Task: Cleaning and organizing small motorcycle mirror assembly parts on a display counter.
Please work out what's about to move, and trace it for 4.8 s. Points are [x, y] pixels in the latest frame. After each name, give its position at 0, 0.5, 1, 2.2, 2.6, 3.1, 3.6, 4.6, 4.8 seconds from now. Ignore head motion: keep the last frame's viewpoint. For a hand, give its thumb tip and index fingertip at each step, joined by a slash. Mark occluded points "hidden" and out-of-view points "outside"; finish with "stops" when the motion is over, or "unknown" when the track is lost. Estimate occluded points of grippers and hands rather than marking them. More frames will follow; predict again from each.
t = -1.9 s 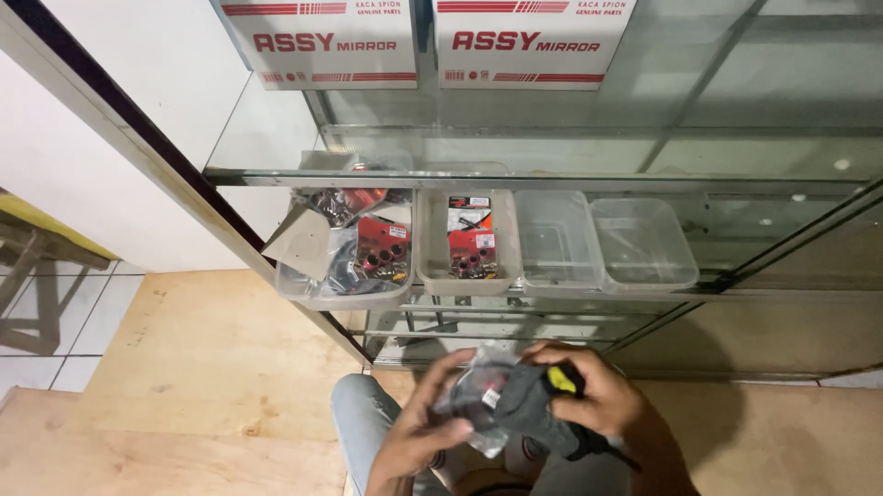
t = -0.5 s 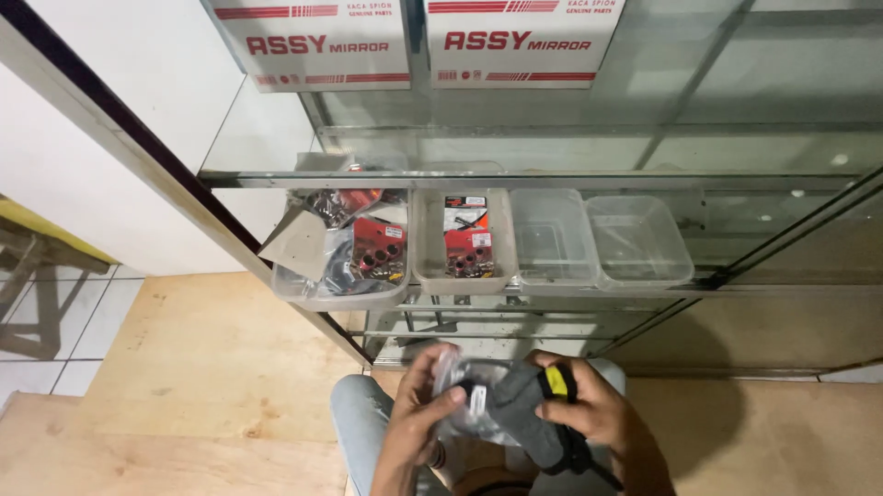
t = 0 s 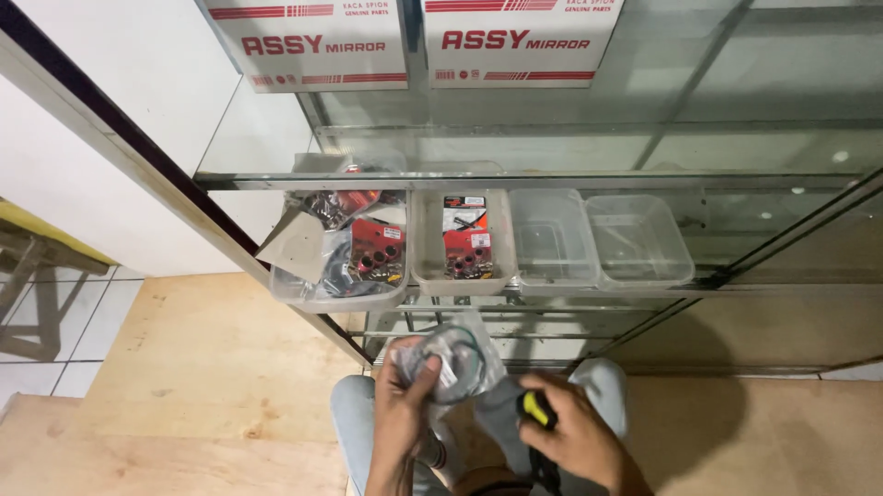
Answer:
gray cloth with yellow trim: [513, 419] [495, 390] [496, 385] [496, 423] [496, 400] [485, 393] [492, 366] [535, 336] [530, 341]
clear bag with coiled black cable: [450, 361] [454, 346] [446, 337] [462, 348] [478, 353] [468, 347] [467, 405] [470, 370] [467, 362]
left hand: [439, 365]/[430, 345] [445, 364]/[430, 344] [449, 362]/[430, 322] [442, 367]/[462, 345] [474, 392]/[453, 333] [474, 409]/[470, 340] [486, 411]/[475, 342] [465, 391]/[453, 342] [464, 383]/[464, 355]
right hand: [523, 426]/[517, 388] [496, 397]/[498, 377] [498, 392]/[496, 367] [507, 445]/[497, 398] [499, 428]/[493, 421] [480, 428]/[463, 416] [478, 394]/[464, 386] [534, 349]/[514, 339] [504, 372]/[510, 350]

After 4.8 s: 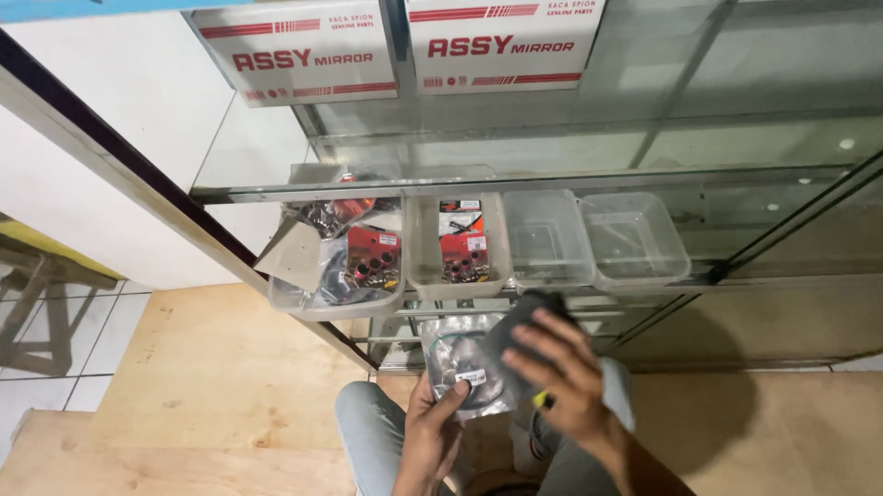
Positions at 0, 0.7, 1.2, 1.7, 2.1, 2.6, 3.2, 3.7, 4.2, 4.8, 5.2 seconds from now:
gray cloth with yellow trim: [528, 344] [487, 412] [468, 392] [488, 365] [489, 360] [468, 393] [477, 359] [492, 366] [499, 350] [502, 352] [513, 371]
clear bag with coiled black cable: [466, 366] [443, 346] [453, 338] [466, 339] [471, 387] [470, 347] [455, 362] [444, 348] [448, 348] [455, 347] [442, 340]
left hand: [464, 387]/[464, 359] [446, 377]/[465, 367] [414, 371]/[459, 359] [426, 358]/[468, 347] [419, 363]/[476, 342] [410, 364]/[476, 357] [471, 407]/[468, 376] [434, 368]/[437, 343] [415, 358]/[452, 329] [406, 363]/[457, 336] [385, 357]/[440, 325]
right hand: [504, 375]/[508, 354] [478, 450]/[466, 432] [471, 432]/[454, 395] [483, 407]/[459, 375] [487, 396]/[466, 357] [466, 438]/[444, 416] [477, 396]/[453, 379] [490, 403]/[471, 378] [482, 383]/[482, 347] [484, 395]/[472, 356] [519, 404]/[507, 368]

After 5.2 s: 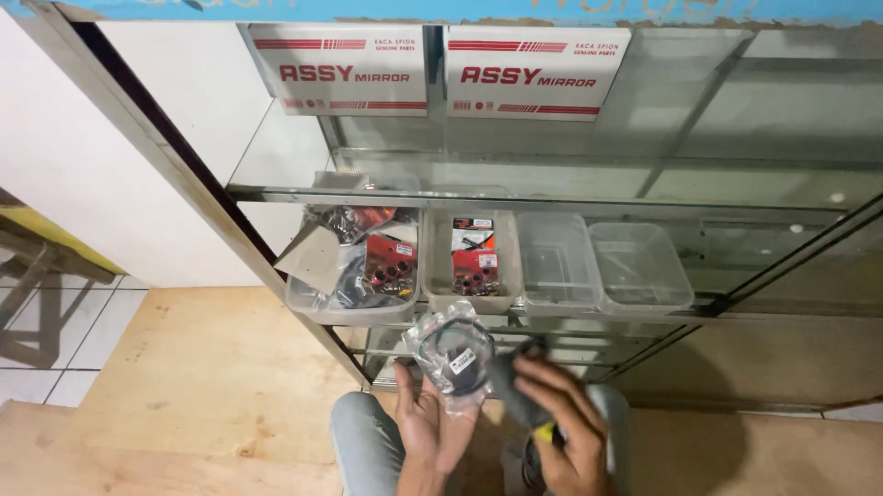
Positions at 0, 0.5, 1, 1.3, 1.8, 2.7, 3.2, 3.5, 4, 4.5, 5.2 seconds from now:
gray cloth with yellow trim: [521, 386] [524, 381] [512, 378] [473, 394] [481, 401] [497, 371] [523, 371] [481, 434] [462, 394] [491, 373] [509, 405]
clear bag with coiled black cable: [451, 353] [459, 361] [465, 366] [470, 349] [473, 360] [447, 361] [440, 357] [439, 356] [457, 344] [464, 362] [466, 360]
left hand: [394, 365]/[450, 337] [399, 372]/[453, 341] [407, 370]/[453, 332] [422, 367]/[458, 330] [392, 361]/[465, 350] [461, 405]/[433, 330] [445, 377]/[447, 352] [422, 373]/[445, 359] [389, 374]/[452, 342] [410, 369]/[480, 377] [455, 371]/[452, 335]
right hand: [525, 419]/[515, 382] [520, 417]/[508, 382] [506, 408]/[496, 374] [467, 438]/[454, 411] [487, 448]/[457, 436] [493, 409]/[480, 389] [508, 403]/[506, 379] [497, 468]/[478, 450] [456, 435]/[450, 413] [492, 406]/[469, 387] [491, 424]/[516, 386]

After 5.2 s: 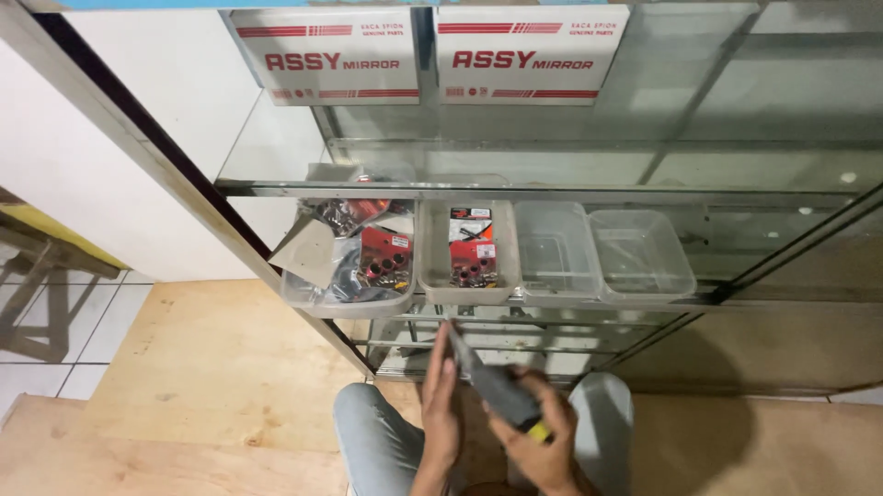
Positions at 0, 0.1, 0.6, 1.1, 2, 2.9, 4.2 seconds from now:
gray cloth with yellow trim: [506, 397] [460, 404] [522, 362] [526, 371] [531, 346] [522, 352] [483, 422]
clear bag with coiled black cable: [462, 353] [457, 352] [420, 366] [446, 381] [471, 389] [467, 389] [426, 370]
left hand: [452, 364]/[448, 327] [420, 380]/[445, 336] [365, 361]/[412, 316] [395, 367]/[447, 324] [417, 372]/[471, 339] [425, 370]/[463, 335] [377, 363]/[413, 316]
right hand: [490, 417]/[513, 377] [462, 443]/[455, 411] [515, 370]/[507, 356] [524, 388]/[507, 376] [515, 363]/[515, 338] [516, 361]/[503, 345] [469, 446]/[466, 432]

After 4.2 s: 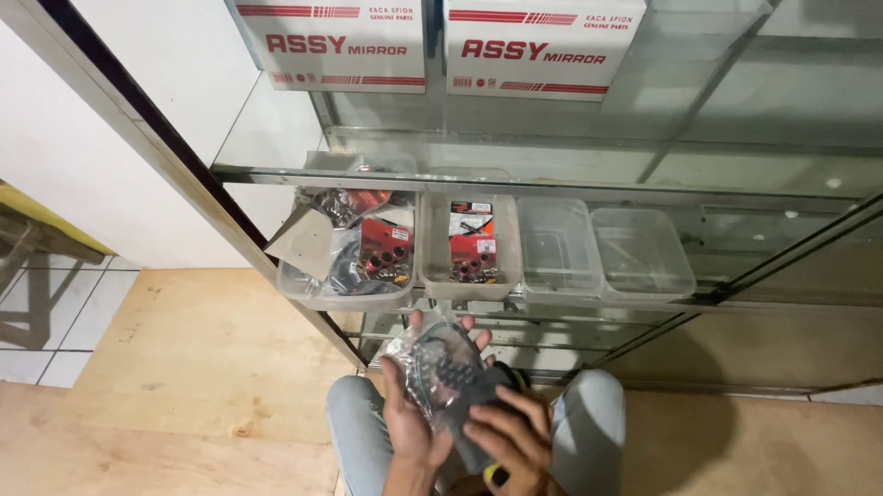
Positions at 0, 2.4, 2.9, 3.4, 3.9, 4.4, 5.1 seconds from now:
gray cloth with yellow trim: [483, 417] [622, 424] [596, 411] [557, 392] [495, 361] [531, 358] [489, 385]
clear bag with coiled black cable: [436, 362] [485, 210] [468, 211] stops
red pack of red-capped bolts: [353, 203] [353, 203] [359, 198] [305, 313] [422, 360] [439, 363] [451, 364]
left hand: [381, 354]/[418, 308] [460, 202]/[446, 185] [355, 195]/[356, 207] [316, 329]/[312, 308] [415, 372]/[408, 319] [396, 356]/[413, 314] [401, 357]/[452, 324]
right hand: [468, 441]/[466, 427] [663, 456]/[691, 460] unknown

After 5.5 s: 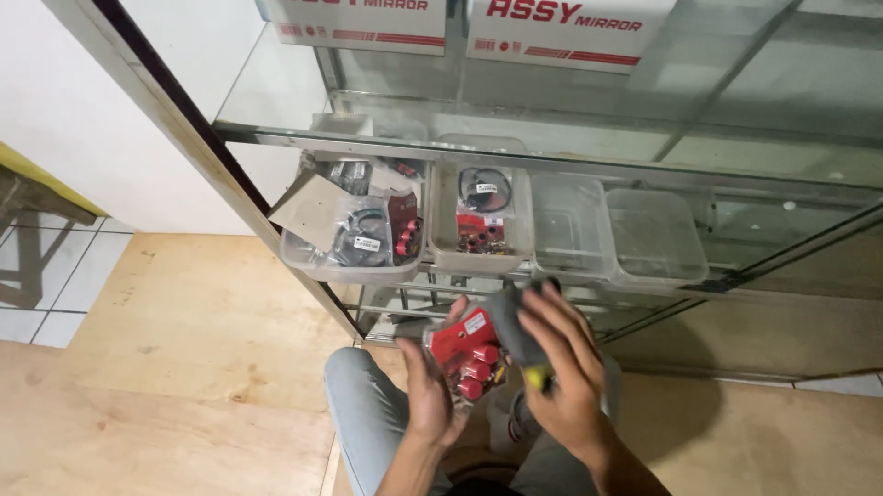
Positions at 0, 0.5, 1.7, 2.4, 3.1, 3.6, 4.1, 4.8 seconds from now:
gray cloth with yellow trim: [524, 328] [538, 335] [487, 354] [445, 440] [532, 351] [511, 357] [519, 354] [482, 384]
red pack of red-capped bolts: [466, 353] [471, 367] [448, 355] [427, 344] [450, 344] [448, 346] [465, 360] [470, 348]
left hand: [395, 342]/[463, 302] [414, 350]/[477, 323] [399, 329]/[456, 298] [366, 334]/[421, 290] [371, 329]/[448, 284] [374, 334]/[447, 289] [393, 336]/[479, 310] [417, 325]/[490, 321]
right hand: [515, 363]/[507, 333] [532, 359]/[522, 323] [479, 389]/[479, 355] [457, 458]/[450, 455] [516, 380]/[519, 361] [504, 394]/[499, 368] [513, 389]/[503, 360] [492, 405]/[472, 376]

